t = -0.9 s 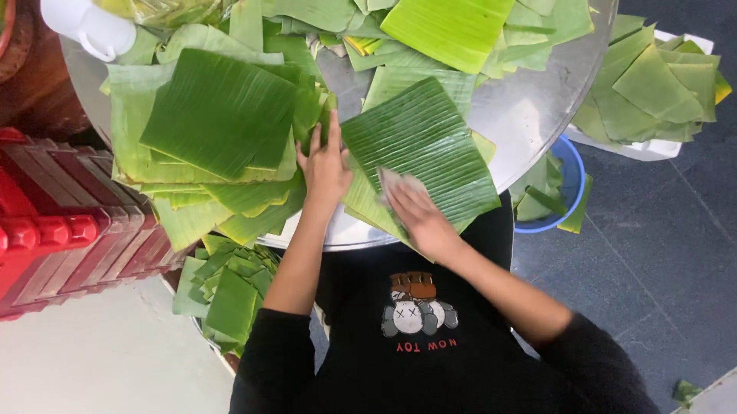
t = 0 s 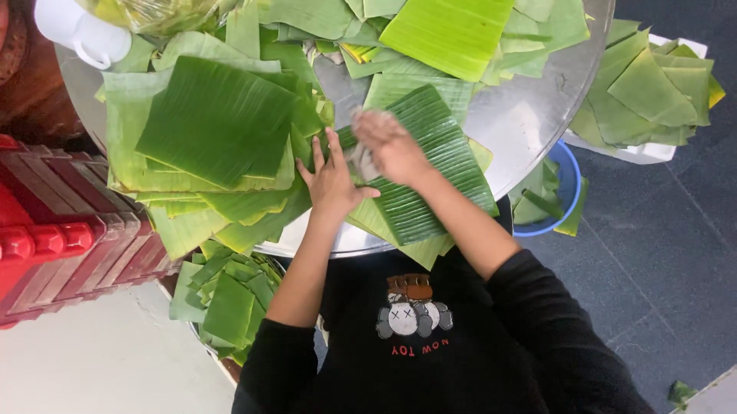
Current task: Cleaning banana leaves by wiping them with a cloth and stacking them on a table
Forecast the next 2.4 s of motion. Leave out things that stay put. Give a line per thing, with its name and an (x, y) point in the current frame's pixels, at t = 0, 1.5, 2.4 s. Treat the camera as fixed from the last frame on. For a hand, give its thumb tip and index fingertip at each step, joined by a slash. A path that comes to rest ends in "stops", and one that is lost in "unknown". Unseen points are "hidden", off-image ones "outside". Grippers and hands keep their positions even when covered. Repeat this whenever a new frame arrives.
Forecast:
dark green banana leaf: (421, 163) (416, 174) (220, 132)
grey wiping cloth: (364, 155) (492, 218) (569, 188)
left hand: (377, 194)/(329, 131) (364, 147)/(353, 128) (361, 189)/(354, 167)
right hand: (368, 154)/(350, 139) (466, 239)/(472, 233) (596, 183)/(594, 190)

